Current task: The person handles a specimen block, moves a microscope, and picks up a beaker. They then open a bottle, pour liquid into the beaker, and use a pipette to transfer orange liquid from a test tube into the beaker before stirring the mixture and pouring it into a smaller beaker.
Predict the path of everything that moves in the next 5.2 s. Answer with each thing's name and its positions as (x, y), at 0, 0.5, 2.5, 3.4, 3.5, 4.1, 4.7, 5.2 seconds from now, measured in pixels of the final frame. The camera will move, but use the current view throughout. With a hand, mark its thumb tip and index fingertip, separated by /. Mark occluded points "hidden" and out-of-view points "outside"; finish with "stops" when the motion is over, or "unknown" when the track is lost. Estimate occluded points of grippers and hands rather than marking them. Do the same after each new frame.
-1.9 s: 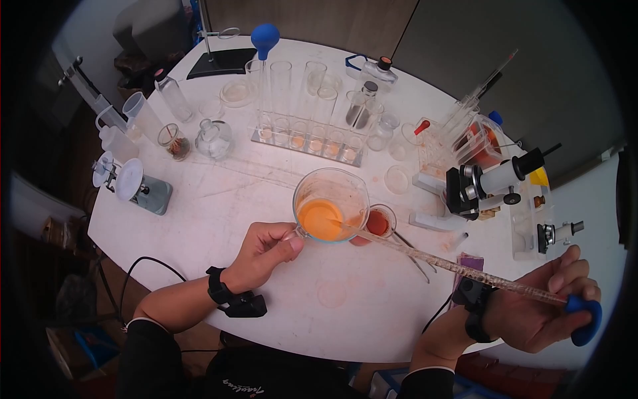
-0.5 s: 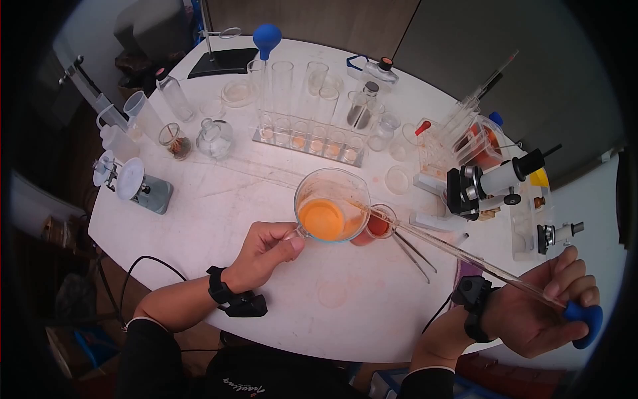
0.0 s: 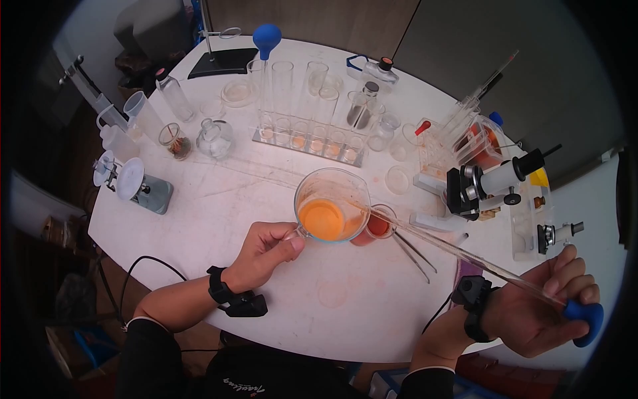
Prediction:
long glass pipette with blue bulb: (473, 258) (469, 272) (472, 263) (473, 251) (473, 251) (472, 255) (474, 262) (477, 256)
right hand: (581, 329)/(583, 293) (579, 325)/(582, 293) (577, 336)/(575, 296) (584, 321)/(582, 265) (585, 325)/(583, 261) (580, 314)/(573, 267) (580, 324)/(575, 273) (585, 320)/(578, 262)

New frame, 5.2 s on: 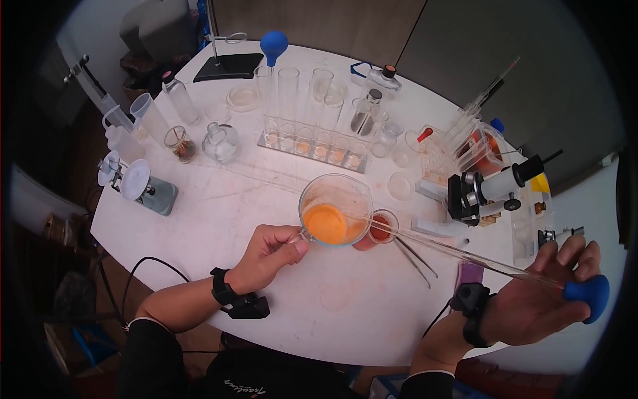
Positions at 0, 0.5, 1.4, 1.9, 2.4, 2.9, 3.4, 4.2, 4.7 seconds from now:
long glass pipette with blue bulb: (477, 259) (476, 267) (488, 257) (502, 264) (500, 266) (500, 259) (499, 262) (494, 262) (490, 266)
left hand: (304, 244)/(294, 262) (298, 239)/(295, 260) (283, 209)/(278, 234) (269, 189)/(263, 208) (271, 189)/(264, 207) (273, 192)/(267, 212) stops
right hand: (583, 320)/(576, 264) (583, 315)/(574, 273) (595, 319)/(591, 292) unknown

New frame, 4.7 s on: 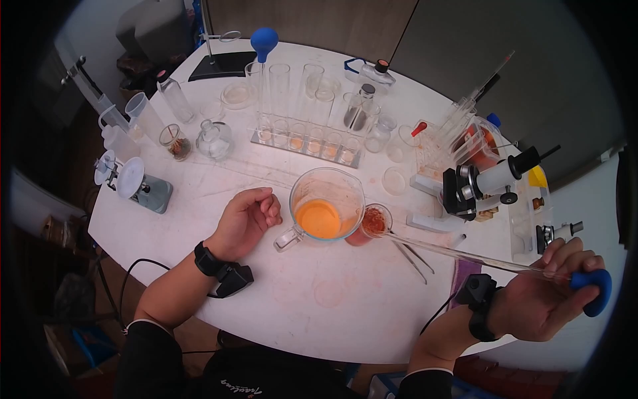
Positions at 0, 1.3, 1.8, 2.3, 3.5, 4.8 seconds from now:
long glass pipette with blue bulb: (484, 260) (483, 256) (483, 256) (483, 256) (481, 262) (500, 265)
right hand: (594, 296)/(585, 259) (586, 301)/(577, 257) (583, 298)/(575, 252) (581, 298)/(575, 246) (578, 311)/(588, 235) unknown

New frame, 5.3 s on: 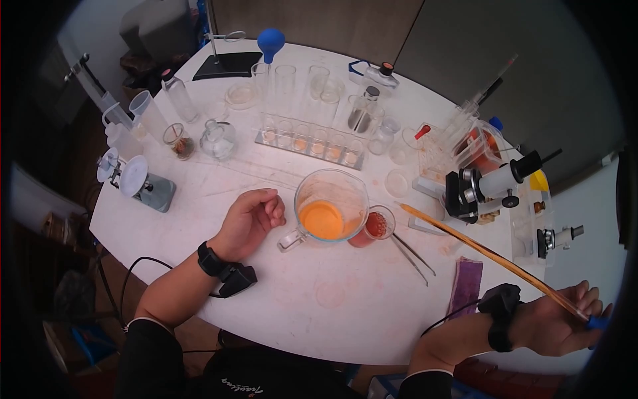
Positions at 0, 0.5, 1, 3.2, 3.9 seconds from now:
long glass pipette with blue bulb: (506, 264) (491, 263) (474, 272) (468, 280) (465, 278)

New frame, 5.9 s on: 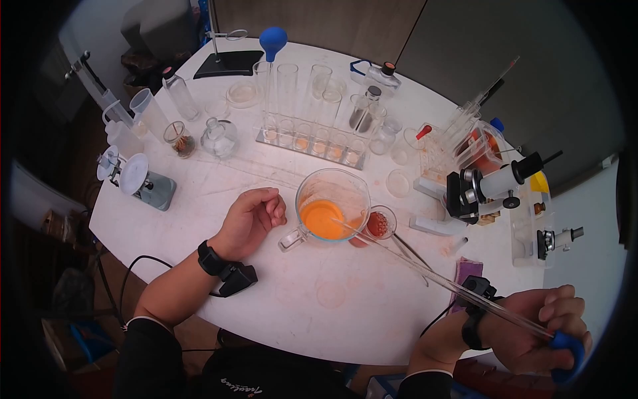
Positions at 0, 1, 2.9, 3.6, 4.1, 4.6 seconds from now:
long glass pipette with blue bulb: (461, 290) (469, 274) (509, 270) (505, 274) (494, 269) (490, 262)

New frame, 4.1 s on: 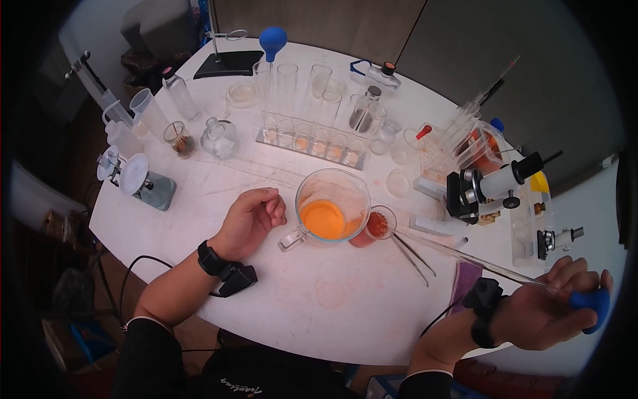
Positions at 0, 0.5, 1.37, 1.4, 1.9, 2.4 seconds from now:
long glass pipette with blue bulb: (494, 269) (490, 262) (480, 253) (480, 253) (477, 252) (475, 258)
right hand: (592, 321)/(604, 260) (586, 313)/(598, 243) (578, 281)/(582, 220) (578, 280)/(581, 219) (573, 283)/(582, 225) (576, 284)/(588, 235)

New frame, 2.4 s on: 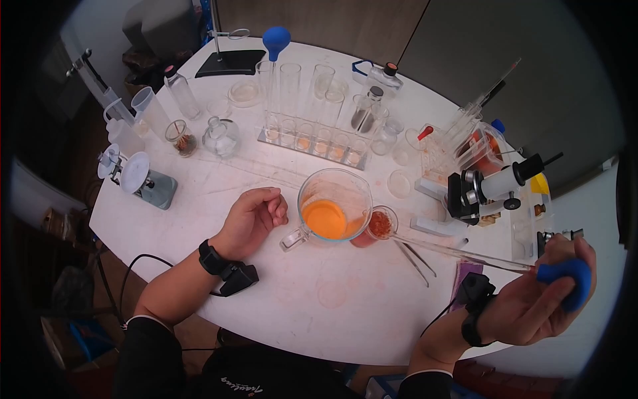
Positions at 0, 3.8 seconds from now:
right hand: (576, 284)/(588, 236) (559, 285)/(565, 233)

